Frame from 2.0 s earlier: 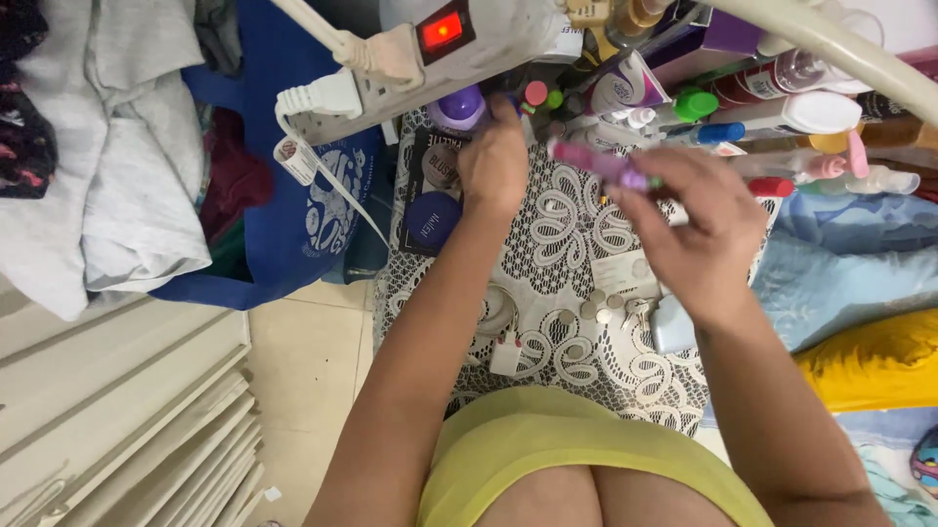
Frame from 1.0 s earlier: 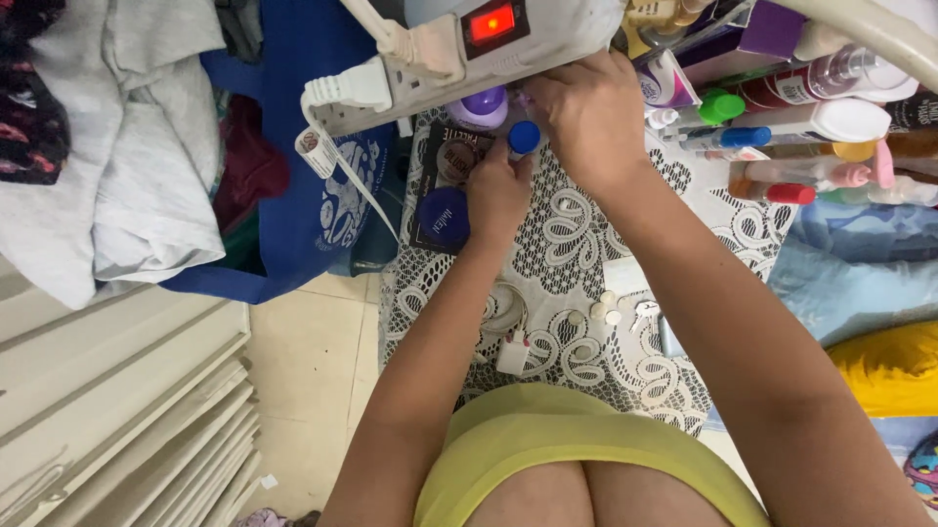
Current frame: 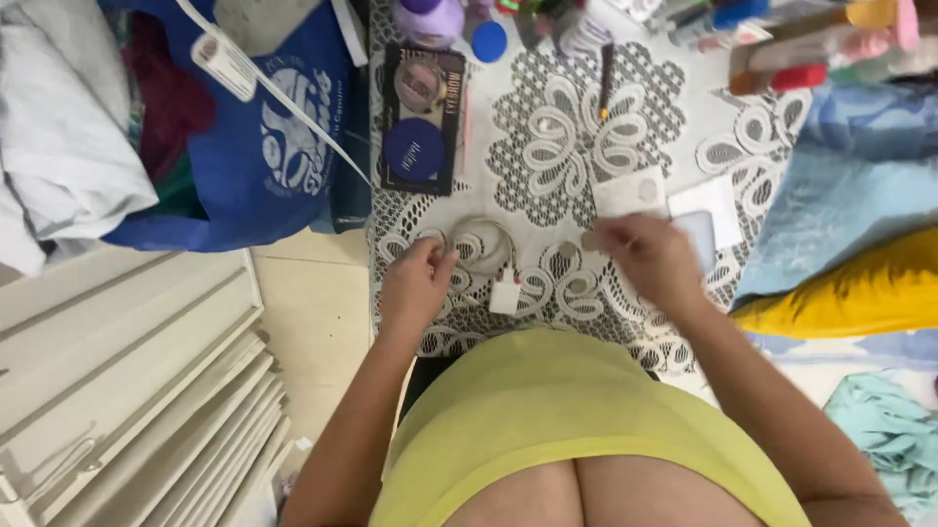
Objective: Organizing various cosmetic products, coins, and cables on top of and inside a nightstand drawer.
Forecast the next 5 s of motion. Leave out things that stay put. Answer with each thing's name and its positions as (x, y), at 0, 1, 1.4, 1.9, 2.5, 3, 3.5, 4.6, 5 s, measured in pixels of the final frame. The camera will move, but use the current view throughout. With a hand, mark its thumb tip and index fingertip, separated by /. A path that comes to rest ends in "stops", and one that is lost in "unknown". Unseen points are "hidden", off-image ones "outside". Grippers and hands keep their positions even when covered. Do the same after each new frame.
white charger with coiled cable: (488, 261) (711, 199) (745, 112) (766, 95) (699, 125) stops
white ID card: (630, 193) (630, 193) (630, 193) (630, 193) (610, 188) (671, 291) (567, 242) (585, 226) (627, 329)
silver keys: (647, 243) (647, 243) (647, 243) (647, 243) (647, 243) (641, 243) (538, 188) (581, 159) hidden
left hand: (458, 254)/(443, 245) (646, 171)/(639, 169) (674, 101)/(664, 100) (631, 135)/(625, 108) (498, 331)/(497, 316) (494, 331)/(480, 301) (448, 198)/(371, 169) (476, 338)/(452, 301) (489, 340)/(472, 296)
right hand: (599, 240)/(599, 226) (736, 213)/(711, 184) (728, 165)/(770, 126) (696, 168)/(717, 154) (634, 205)/(654, 178) (660, 248)/(657, 234) (542, 176)/(537, 175) (589, 168)/(594, 163) (692, 372)/(689, 370)

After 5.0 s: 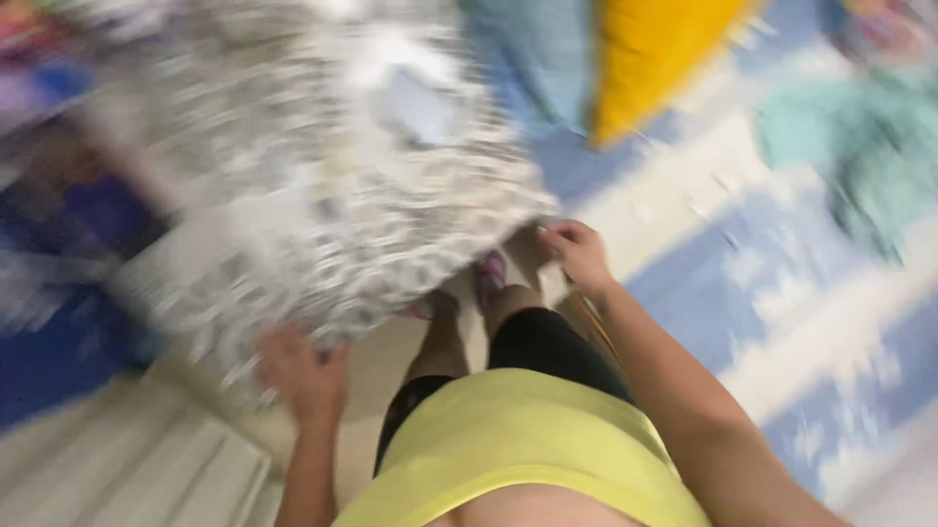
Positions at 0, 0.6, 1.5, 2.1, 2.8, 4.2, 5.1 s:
white ID card: (454, 239) (589, 285) (513, 202) (359, 262) (366, 264) (317, 409) (293, 422)
white lace tablecloth: (315, 190) (250, 180) (216, 213) (175, 344) stops
dark nightstand drawer: hidden hidden hidden (339, 322) (331, 338) (329, 387) (329, 387)
left hand: (343, 348)/(292, 325) (275, 368)/(224, 392) (76, 408)/(67, 405) (367, 316)/(339, 297) (405, 383)/(382, 371) (279, 450)/(258, 418) (349, 463)/(353, 458)
right hand: (543, 231)/(543, 231) (604, 250)/(600, 250) (478, 156)/(481, 157) (353, 272)/(356, 243) (381, 289)/(358, 286) (320, 418)/(294, 395) (320, 429)/(303, 427)

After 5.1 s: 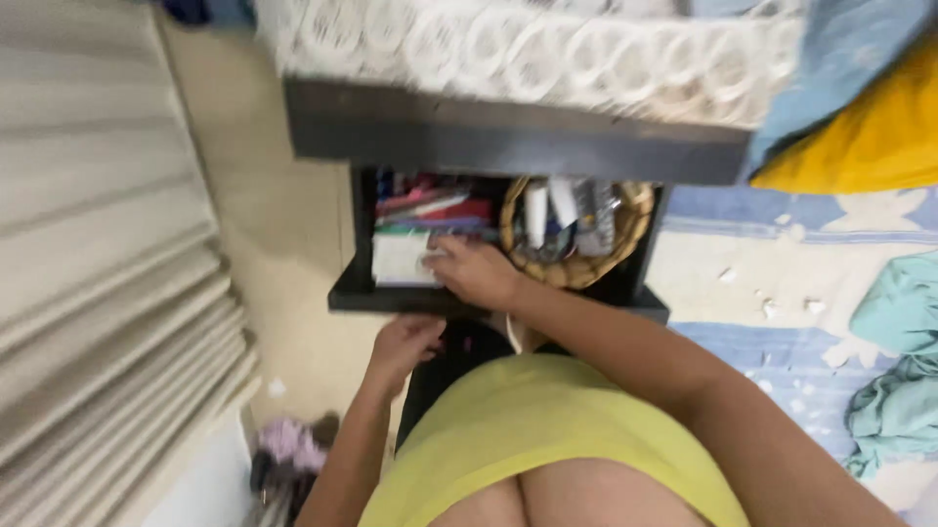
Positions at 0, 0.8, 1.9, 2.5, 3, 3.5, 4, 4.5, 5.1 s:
white ID card: (406, 258) (418, 219) hidden hidden hidden hidden hidden hidden hidden
white lace tablecloth: (535, 51) (535, 51) (535, 51) outside outside outside stops
dark nightstand drawer: (498, 246) (523, 235) hidden hidden hidden hidden hidden hidden hidden
left hand: (438, 326)/(438, 325) (437, 255)/(437, 274) (374, 145)/(364, 146) (358, 196)/(345, 194) (367, 249)/(362, 239) (479, 155)/(476, 119) outside outside (548, 32)/(553, 0)
right hand: (445, 277)/(431, 266) (549, 283)/(552, 214) (594, 130)/(617, 75) (669, 156)/(674, 139) (683, 189)/(690, 188) outside outside outside outside

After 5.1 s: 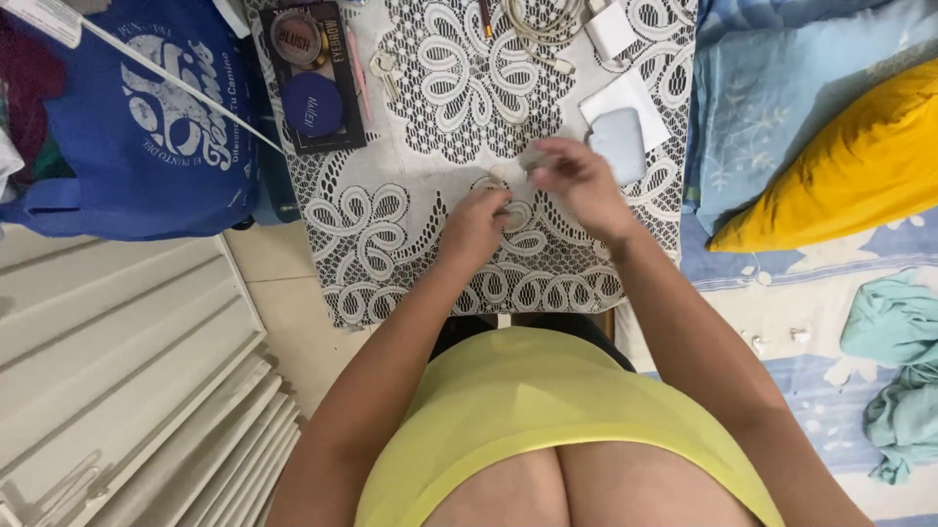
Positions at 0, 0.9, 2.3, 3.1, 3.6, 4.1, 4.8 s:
bunch of coins: (533, 168) (528, 167) (493, 206) hidden hidden hidden hidden
gray-blue rectangular case: (617, 145) (617, 145) (617, 145) (617, 145) (614, 161) (650, 161) (674, 164)
folded white paper: (624, 105) (624, 105) (624, 105) (624, 105) (624, 105) (624, 105) (665, 133)
left hand: (507, 214)/(506, 194) (445, 248)/(444, 240) (459, 238)/(451, 226) (514, 225)/(513, 216) (592, 136)/(584, 108) (583, 65)/(629, 40) (616, 145)/(612, 141)
right hand: (533, 179)/(528, 159) (528, 182)/(534, 174) (494, 200)/(485, 199) (519, 187)/(493, 189) (597, 187)/(641, 170) (637, 187)/(674, 166) (618, 221)/(676, 184)

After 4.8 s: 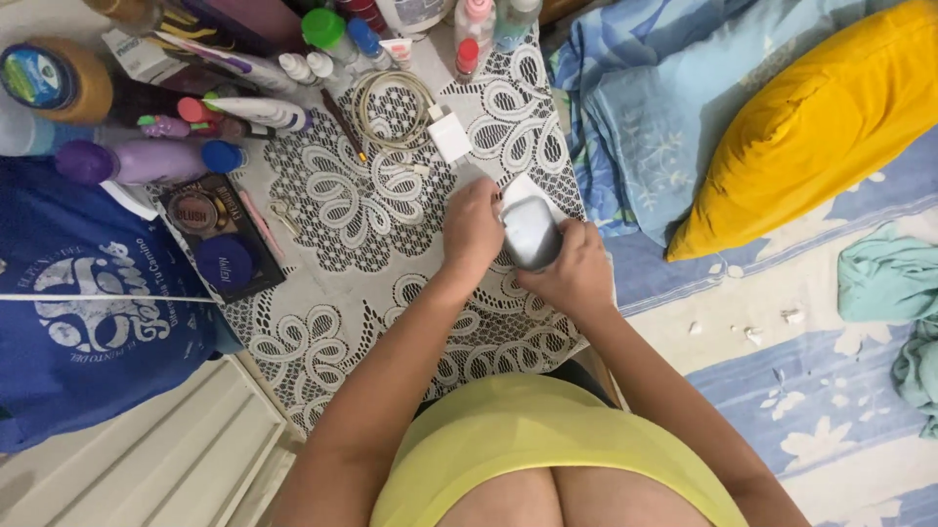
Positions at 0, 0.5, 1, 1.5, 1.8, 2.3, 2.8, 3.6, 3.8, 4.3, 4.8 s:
gray-blue rectangular case: (531, 231) (553, 224) (550, 151) (497, 139) (506, 130) stops
folded white paper: (526, 195) (537, 139) (498, 114) (502, 102) stops
slim bottle with red cap: (466, 60) (466, 60) (466, 60) (466, 60) (466, 60) (466, 60) (435, 53) (451, 68) (450, 56) (452, 63) (462, 62)
slim clear bottle with blue cap: (368, 44) (368, 44) (368, 44) (368, 44) (368, 44) (368, 44) (368, 44) (368, 44) (368, 44) (368, 44) (332, 100)
small white and pink tube: (396, 51) (396, 51) (396, 51) (396, 51) (396, 51) (396, 51) (396, 51) (381, 55) (389, 28) (391, 26) hidden
left hand: (500, 203)/(496, 200) (507, 114)/(516, 115) (515, 210)/(500, 154) (466, 201)/(460, 188) (520, 234)/(507, 188) (510, 227)/(505, 195) (364, 127)/(336, 110) (378, 66)/(375, 53) (394, 37)/(389, 23) (399, 45)/(373, 10) (379, 251)/(350, 227)
right hand: (522, 273)/(562, 226) (540, 262)/(586, 217) (532, 193)/(583, 146) (536, 166)/(529, 142) (508, 167)/(496, 139) (491, 156)/(476, 132) (442, 81)/(443, 55) (426, 76)/(444, 60) (425, 64)/(451, 57) (427, 72)/(450, 61) (356, 131)/(334, 112)

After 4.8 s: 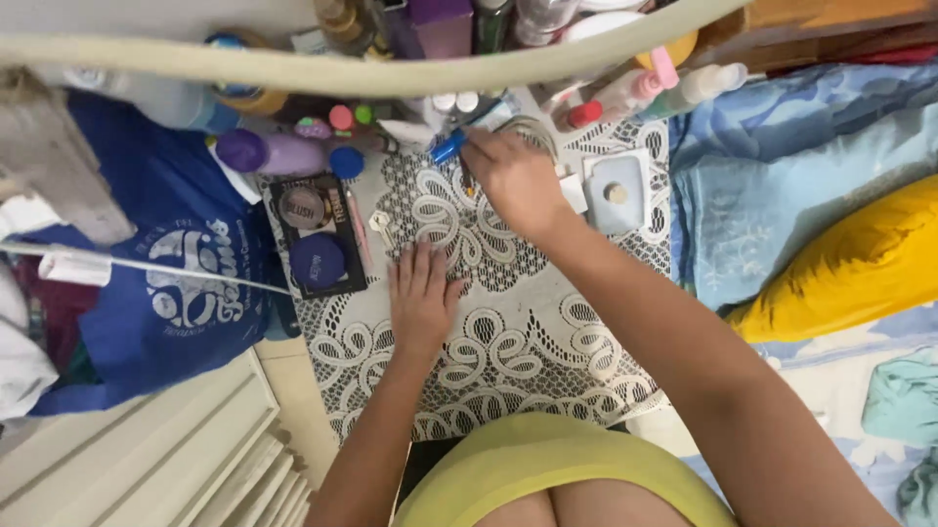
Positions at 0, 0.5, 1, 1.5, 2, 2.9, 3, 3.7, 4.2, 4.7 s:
slim clear bottle with blue cap: (463, 136) (474, 141) (520, 105) (522, 100) (522, 100) (522, 100) (522, 100) (522, 100) (522, 100) hidden
thin brown makeup brush: (466, 176) (466, 176) (466, 176) (466, 176) (466, 176) (466, 176) (466, 176) (444, 171) (433, 172) (446, 149)
right hand: (484, 173)/(470, 151) (474, 164)/(468, 131) (506, 113)/(503, 84) (462, 166)/(455, 158) (452, 153)/(448, 141) (465, 133)/(476, 129) (463, 133)/(474, 127) (458, 203)/(462, 196) (434, 202)/(444, 194) (525, 380)/(521, 351)

